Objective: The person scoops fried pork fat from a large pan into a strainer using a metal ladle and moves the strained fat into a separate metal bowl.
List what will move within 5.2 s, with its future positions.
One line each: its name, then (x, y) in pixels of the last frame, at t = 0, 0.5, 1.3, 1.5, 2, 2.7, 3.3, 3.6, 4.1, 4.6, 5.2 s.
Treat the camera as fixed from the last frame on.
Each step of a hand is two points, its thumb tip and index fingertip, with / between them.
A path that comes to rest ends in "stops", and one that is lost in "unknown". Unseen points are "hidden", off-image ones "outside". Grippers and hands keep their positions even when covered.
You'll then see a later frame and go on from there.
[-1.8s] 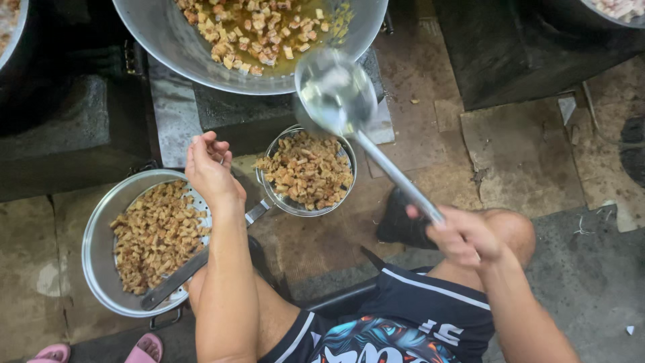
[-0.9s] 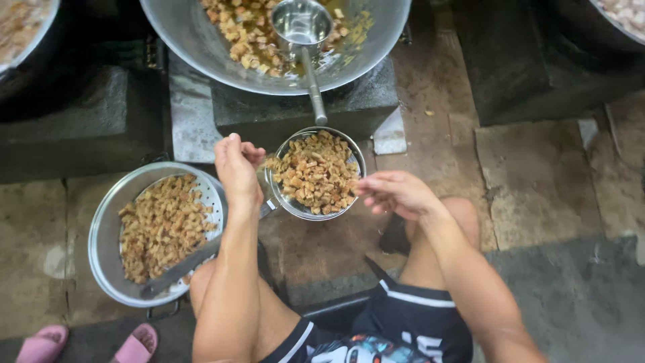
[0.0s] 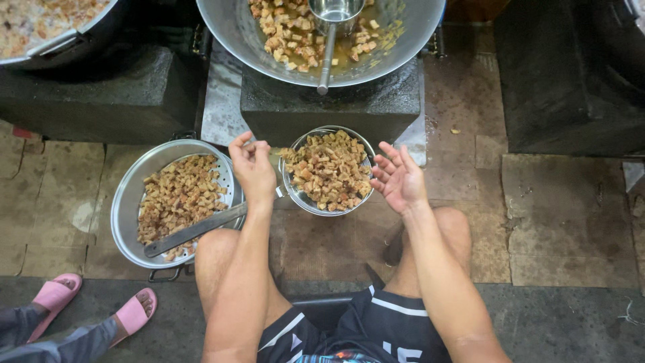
left hand: (261, 145)/(249, 134) (253, 136)/(252, 129) (255, 135)/(254, 129) (255, 135)/(254, 129) (255, 134)/(254, 128) (263, 137)/(250, 121) (243, 162)/(255, 161) (241, 175)/(241, 175) (245, 222)/(223, 205) (231, 230)/(228, 225) (235, 244)/(230, 237)
right hand: (406, 147)/(383, 145) (406, 144)/(383, 142) (401, 142)/(379, 142) (401, 142)/(378, 141) (402, 141)/(379, 140) (399, 144)/(379, 140) (366, 148)/(347, 149) (329, 161)/(314, 162) (282, 197)/(269, 214) (271, 194)/(267, 201) (267, 204)/(266, 208)

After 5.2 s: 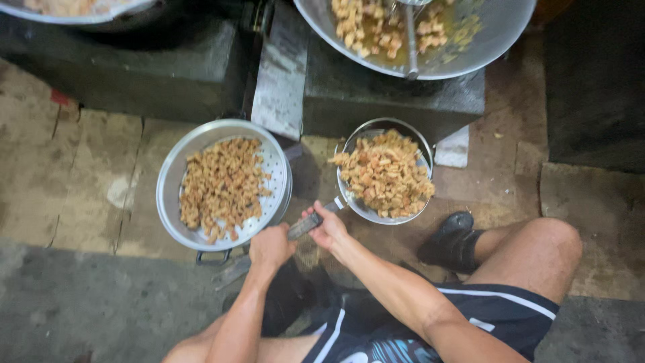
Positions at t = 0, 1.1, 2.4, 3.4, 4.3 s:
long-handled wire strainer: (384, 177) (388, 172) (385, 165) (254, 192) (309, 199)
left hand: (293, 242)/(287, 234) (290, 241)/(282, 238) (287, 250)/(279, 242) (196, 332)/(192, 332) (200, 340)/(188, 323)
right hand: (317, 201)/(314, 205) (315, 200)/(314, 205) (310, 207)/(307, 211) (200, 276)/(201, 278) (235, 260)/(227, 265)

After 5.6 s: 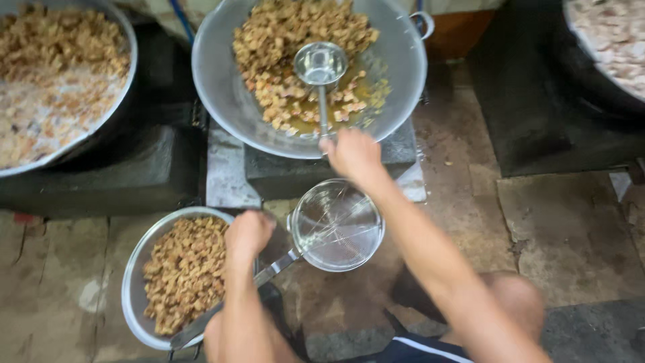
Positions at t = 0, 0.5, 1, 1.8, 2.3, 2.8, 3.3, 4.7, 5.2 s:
metal ladle: (321, 69) (312, 72) (249, 19) (257, 31) (288, 86) (359, 49) (313, 85) (350, 155) (362, 225)
left hand: (274, 220)/(268, 227) (241, 169)/(241, 174) (233, 173)/(234, 176) (223, 177)/(229, 179) (221, 177)/(226, 177) (224, 178)/(228, 180) (205, 191)/(212, 191) (221, 193)/(223, 195) (229, 206)/(228, 207)
right hand: (324, 144)/(342, 143) (349, 134)/(357, 135) (315, 79)/(312, 58) (334, 82)/(323, 57) (363, 121)/(348, 96) (385, 103)/(391, 92) (337, 138)/(341, 135) (425, 273)/(418, 261) (408, 295)/(408, 279)

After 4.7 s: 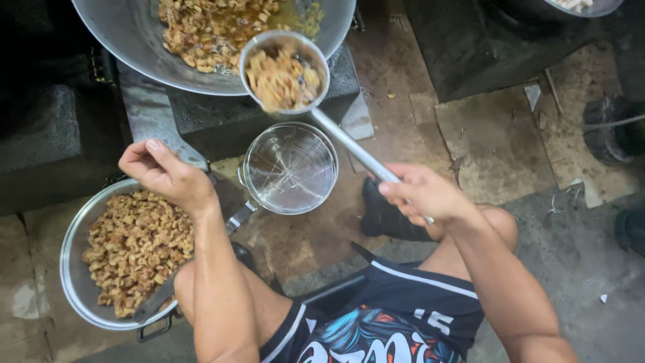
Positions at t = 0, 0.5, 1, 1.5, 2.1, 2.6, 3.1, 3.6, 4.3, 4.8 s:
metal ladle: (288, 79) (315, 163) (323, 148) (322, 57) outside (170, 12) (157, 4) (233, 35) (312, 157) (315, 141)
left hand: (146, 144)/(149, 147) (160, 159)/(160, 161) (166, 152)/(168, 155) (165, 150)/(170, 153) (149, 162)/(154, 161) (136, 164)/(145, 164) (136, 162)/(144, 163) (149, 151)/(161, 148) (184, 147)/(193, 145) (192, 139)/(200, 140)
right hand: (381, 190)/(373, 181) (369, 222)/(367, 209) (378, 223)/(375, 199) (407, 173)/(392, 166) (260, 52)/(269, 46) (239, 73)/(242, 77) (219, 62)/(228, 66) (329, 130)/(319, 124) (359, 224)/(358, 204) (382, 228)/(378, 198)

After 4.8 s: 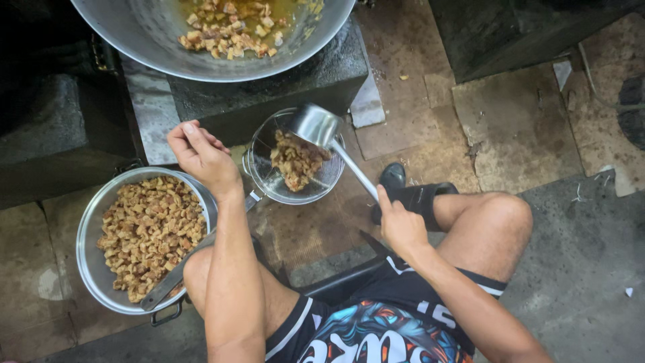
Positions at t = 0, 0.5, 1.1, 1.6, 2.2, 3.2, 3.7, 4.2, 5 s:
metal ladle: (319, 128) (331, 94) outside (204, 9) outside (269, 66) (317, 134) (314, 122) outside
left hand: (188, 127)/(197, 128) (179, 132)/(189, 133) (148, 143)/(159, 140) (138, 144)/(151, 141) (136, 140)/(150, 137) (156, 135)/(173, 130) (162, 136)/(177, 132) (167, 131)/(182, 129) (165, 139)/(181, 137)
right hand: (387, 218)/(383, 187) (421, 206)/(401, 196) (319, 37)/(326, 5) (245, 80)/(252, 87) (212, 52)/(215, 58) (370, 178)/(357, 163) (366, 211)/(369, 185) (381, 219)/(381, 187) (348, 67)/(353, 75)

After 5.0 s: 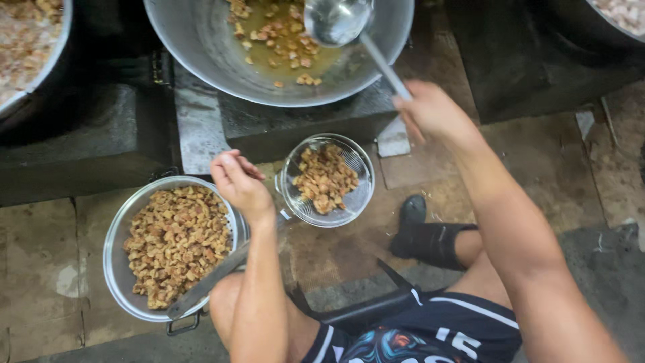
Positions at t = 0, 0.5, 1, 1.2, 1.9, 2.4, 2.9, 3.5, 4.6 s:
metal ladle: (341, 20) (326, 15) (216, 12) (212, 6) (308, 66) (366, 169) (367, 164) (376, 147) (267, 31)
left hand: (224, 157)/(237, 155) (208, 162)/(222, 159) (191, 171)/(206, 167) (189, 170)/(204, 167) (204, 162)/(219, 159) (225, 152)/(239, 151) (231, 150)/(244, 148) (228, 155)/(241, 155) (209, 163)/(223, 161)
right hand: (398, 103)/(401, 110) (309, 62)/(323, 63) (253, 63)/(257, 70) (254, 56)/(260, 61) (401, 173)/(387, 166) (424, 260)/(416, 238) (422, 256)/(425, 229) (457, 248)/(433, 237) (294, 81)/(296, 88)

